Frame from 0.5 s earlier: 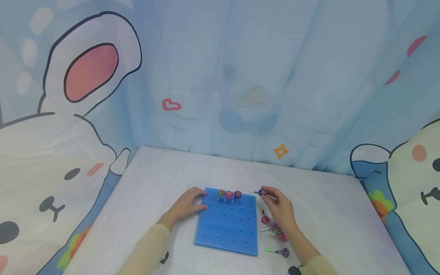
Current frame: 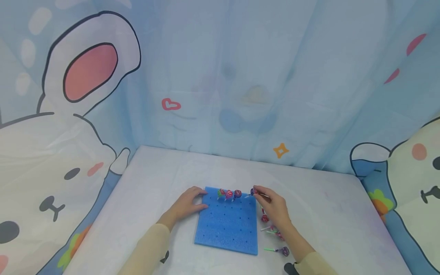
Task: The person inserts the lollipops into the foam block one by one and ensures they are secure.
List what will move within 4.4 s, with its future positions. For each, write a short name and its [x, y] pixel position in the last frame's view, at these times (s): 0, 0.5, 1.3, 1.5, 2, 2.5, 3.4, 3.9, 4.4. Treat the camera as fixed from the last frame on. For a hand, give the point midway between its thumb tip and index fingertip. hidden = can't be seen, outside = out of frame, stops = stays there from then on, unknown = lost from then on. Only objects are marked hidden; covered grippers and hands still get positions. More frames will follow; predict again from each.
purple lollipop with white stick: [253, 192] [249, 195] [245, 195] stops
right hand: [266, 190] [262, 192] [257, 193] [255, 192] [256, 191] [256, 192] [270, 196] [280, 200] [292, 206]

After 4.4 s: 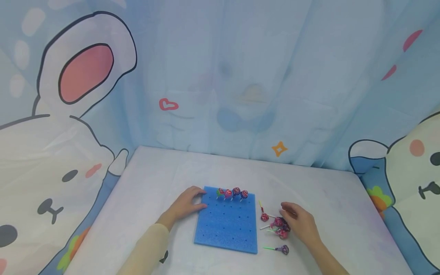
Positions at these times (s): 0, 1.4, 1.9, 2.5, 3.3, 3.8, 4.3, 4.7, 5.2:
purple lollipop with white stick: [284, 220] [285, 218] [283, 215] [285, 208] [276, 197] [265, 193] [258, 195] [256, 196] [252, 195]
right hand: [291, 205] [295, 214] [294, 212] [296, 205] [286, 194] [276, 191] [269, 193] [267, 193] [262, 193]

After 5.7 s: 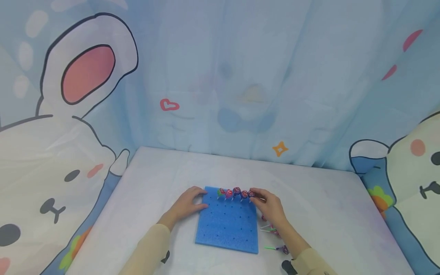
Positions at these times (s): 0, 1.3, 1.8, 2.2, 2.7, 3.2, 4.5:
purple and red lollipop with green stick: [286, 226] [286, 226] [286, 226] [286, 226] [287, 226] [286, 224] [281, 208]
right hand: [262, 192] [290, 197] [298, 211] [299, 219] [298, 222] [295, 220] [290, 203]

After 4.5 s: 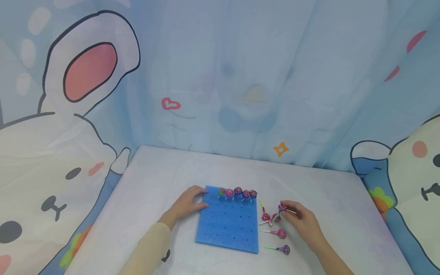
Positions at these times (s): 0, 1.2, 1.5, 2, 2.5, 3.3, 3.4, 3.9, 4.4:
purple and red lollipop with green stick: [282, 208] [229, 198] [224, 198] [223, 198] [222, 199] stops
right hand: [291, 204] [239, 196] [235, 196] [233, 196] [232, 197] [229, 197] [229, 197] [230, 198] [233, 198]

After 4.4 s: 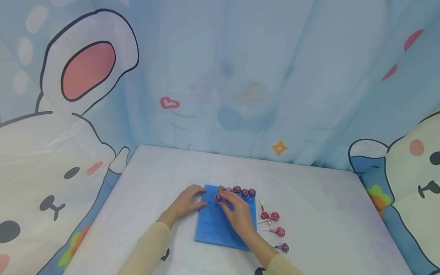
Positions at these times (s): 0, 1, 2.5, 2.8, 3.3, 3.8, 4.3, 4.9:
pink lollipop with white stick: [275, 216] hidden [274, 216] [275, 215] [274, 215] [277, 210] [276, 206] [265, 203]
right hand: [232, 197] [279, 202] [288, 213] [285, 212] [286, 212] [287, 207] [286, 202] [276, 201]

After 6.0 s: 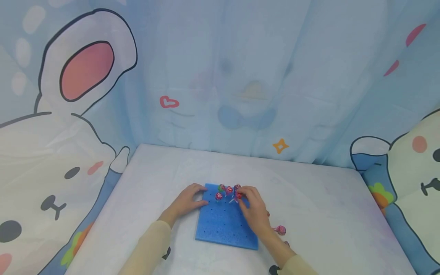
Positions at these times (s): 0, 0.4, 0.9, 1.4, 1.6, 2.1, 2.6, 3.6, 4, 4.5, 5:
pink lollipop with white stick: [239, 196] [234, 196] [231, 197] stops
right hand: [249, 194] [243, 195] [241, 195] [241, 195] [241, 195] [241, 196] [250, 196] [292, 218] [297, 229] [294, 239] [295, 240]

